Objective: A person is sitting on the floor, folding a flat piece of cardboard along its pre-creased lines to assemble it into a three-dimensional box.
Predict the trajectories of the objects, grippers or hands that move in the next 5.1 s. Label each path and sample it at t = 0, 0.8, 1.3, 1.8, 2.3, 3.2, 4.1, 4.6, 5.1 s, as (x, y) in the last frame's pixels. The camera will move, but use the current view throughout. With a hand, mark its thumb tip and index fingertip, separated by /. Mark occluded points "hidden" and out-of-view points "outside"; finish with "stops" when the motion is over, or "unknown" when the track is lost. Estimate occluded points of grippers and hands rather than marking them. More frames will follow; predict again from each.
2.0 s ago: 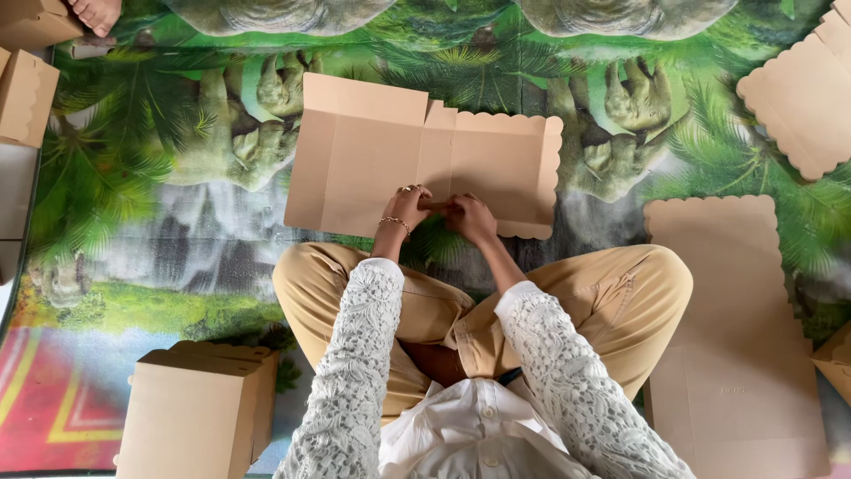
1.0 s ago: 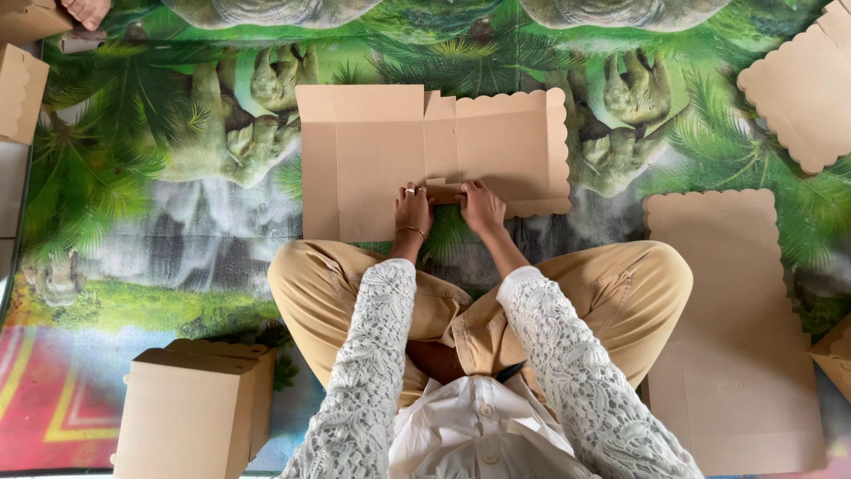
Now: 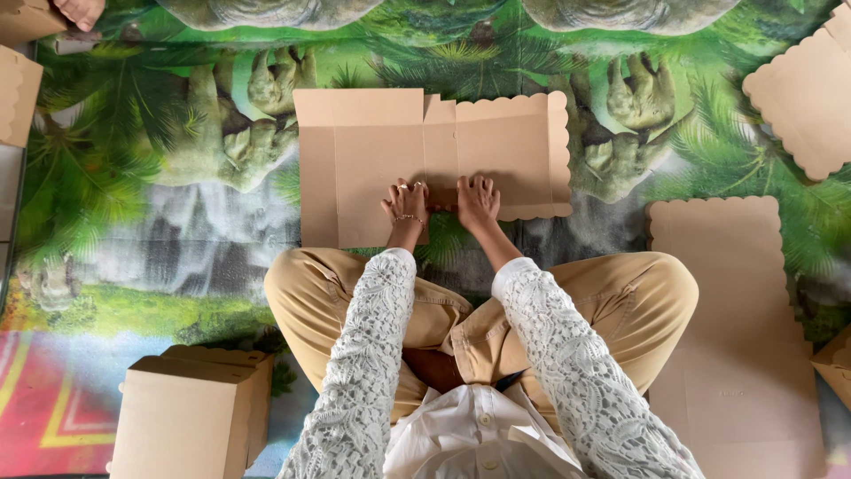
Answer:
brown scalloped cardboard box blank: (433, 161) (434, 165) (495, 164) (485, 169) (486, 163) stops
left hand: (422, 210)/(423, 200) (422, 223)/(417, 203) (440, 229)/(445, 215) (449, 217)/(443, 219) (446, 200)/(435, 184) (445, 222)/(449, 200) (426, 208)/(428, 198) (401, 210)/(381, 197) (369, 209)/(342, 194)
right hand: (464, 198)/(463, 195) (453, 213)/(455, 205) (506, 219)/(492, 216) (478, 234)/(483, 206) (478, 209)/(483, 208) (457, 211)/(459, 206) (469, 208)/(459, 197) (487, 208)/(490, 195) (486, 205)/(489, 182)

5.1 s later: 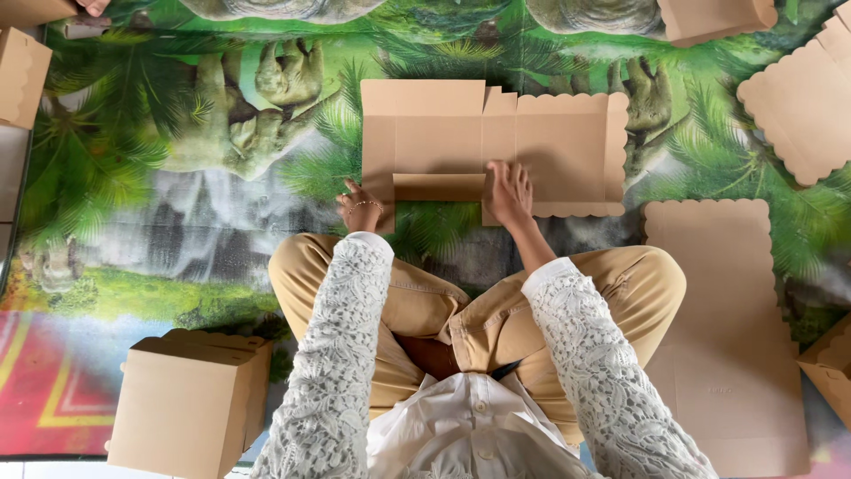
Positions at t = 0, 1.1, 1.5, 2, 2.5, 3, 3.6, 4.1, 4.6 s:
brown scalloped cardboard box blank: (493, 152) (510, 158) (523, 150) (517, 149) (517, 150) (515, 144) stops
left hand: (372, 195)/(345, 181) (400, 231)/(415, 208) (421, 223)/(427, 216) (419, 207)/(408, 198) (412, 223)/(406, 207) (406, 218)/(405, 213) (401, 215)/(405, 197) (395, 212)/(392, 209) (392, 221)/(393, 220)
right hand: (488, 193)/(492, 170) (442, 242)/(425, 222) (456, 217)/(443, 215) (447, 228)/(451, 222) (435, 210)/(433, 200) (434, 212)/(430, 200) (431, 213)/(432, 199) (430, 209)/(435, 198) (435, 210)/(438, 194)

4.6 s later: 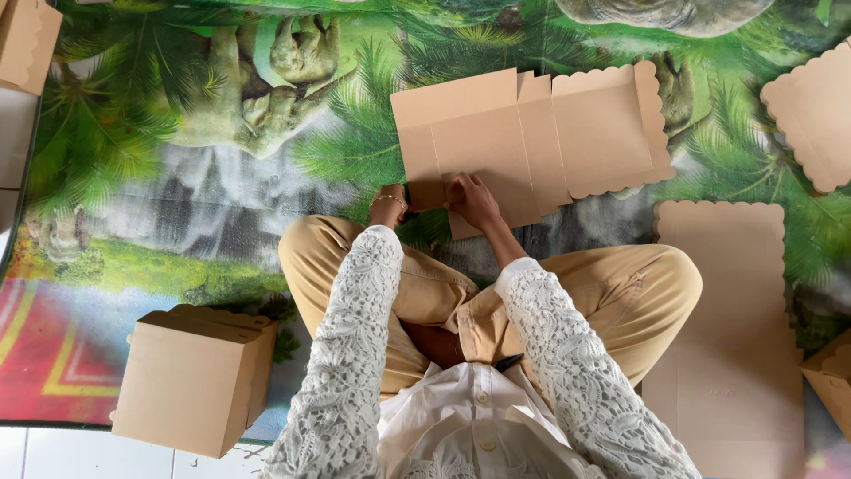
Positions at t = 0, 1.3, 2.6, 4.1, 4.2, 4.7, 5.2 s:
brown scalloped cardboard box blank: (532, 142) (468, 110) (466, 106) (466, 88) (467, 88) (472, 100) (470, 107)
left hand: (403, 213)/(404, 212) (457, 212)/(485, 229) (450, 204)/(435, 164) (411, 184)/(397, 182) (412, 186)/(391, 181) (428, 207)/(422, 195) (437, 207)/(433, 209)
right hand: (449, 204)/(453, 188) (509, 241)/(524, 208) (509, 199)/(525, 183) (541, 168)/(538, 164) (533, 183)/(532, 170) (447, 211)/(436, 186) (446, 210)/(441, 196)

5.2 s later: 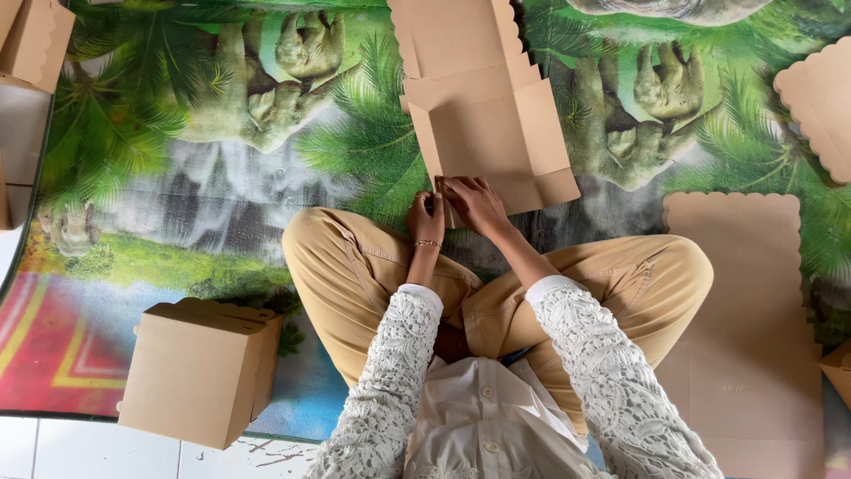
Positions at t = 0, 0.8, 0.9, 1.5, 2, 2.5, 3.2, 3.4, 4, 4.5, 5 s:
left hand: (438, 195)/(434, 197) (430, 207)/(431, 208) (436, 210)/(438, 211) (438, 211)/(441, 211) (425, 199)/(428, 202) (513, 228)/(519, 177) (504, 191)/(506, 186) (507, 186)/(504, 184) (408, 179)/(373, 172) (427, 178)/(423, 171) (441, 168)/(428, 168)
right hand: (446, 196)/(441, 182) (443, 202)/(438, 193) (444, 200)/(426, 183) (450, 206)/(423, 192) (463, 188)/(453, 175) (530, 176)/(540, 165) (543, 191)/(539, 185) (544, 181)/(548, 177) (519, 179)/(518, 174) (505, 175)/(514, 156) (463, 199)/(467, 186)

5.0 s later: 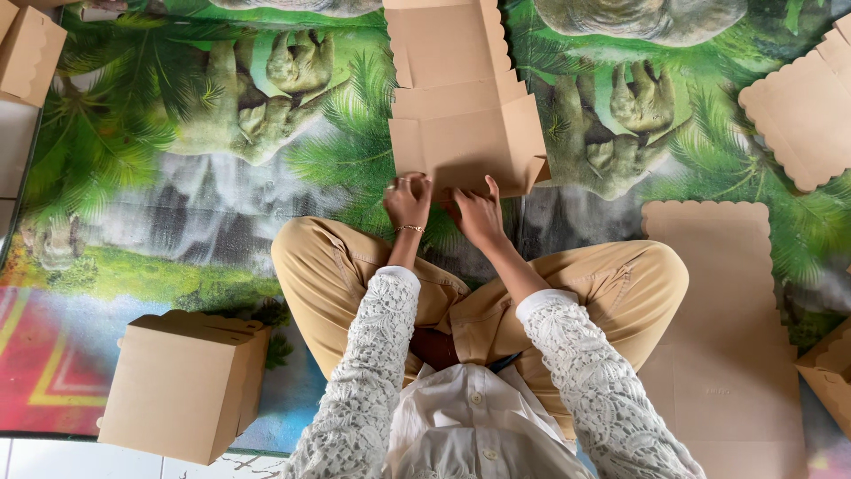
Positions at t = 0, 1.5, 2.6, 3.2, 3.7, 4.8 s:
brown scalloped cardboard box blank: (459, 104) (453, 115) (452, 117) (452, 115) (445, 124) (448, 137)
left hand: (429, 178)/(417, 178) (421, 210)/(424, 214) (427, 209)/(428, 211) (431, 207)/(428, 203) (476, 178)/(468, 159) (471, 190)/(466, 187)
right hand: (451, 208)/(454, 195) (438, 201)/(443, 205) (436, 210)/(448, 194) (447, 191)/(451, 194) (494, 172)/(487, 172) (487, 182)/(487, 181)

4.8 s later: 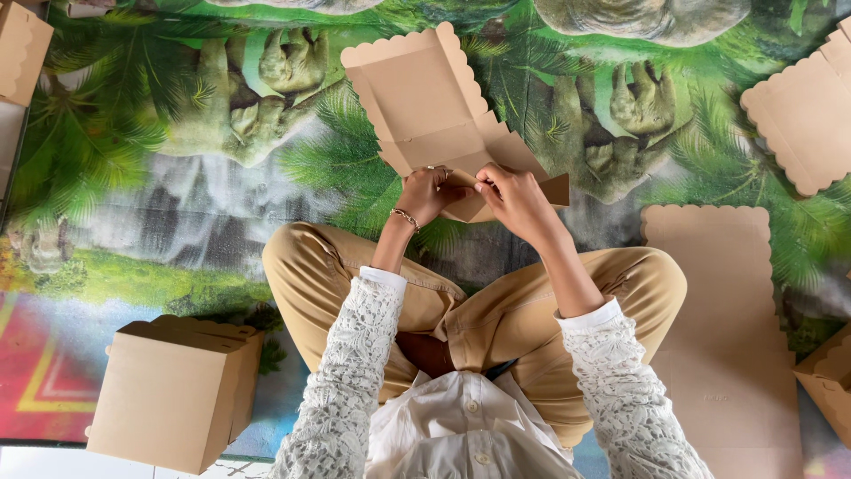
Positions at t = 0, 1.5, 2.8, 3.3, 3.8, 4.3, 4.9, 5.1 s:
left hand: (467, 194)/(462, 192) (468, 210)/(456, 203) (419, 200)/(376, 190) (424, 216)/(424, 226) (435, 225)/(436, 227) (442, 220)/(438, 223) stops
right hand: (483, 188)/(483, 186) (481, 197)/(483, 200) (465, 201)/(467, 203) (456, 202)/(459, 204) (447, 215)/(447, 218) (450, 210)/(447, 212) stops

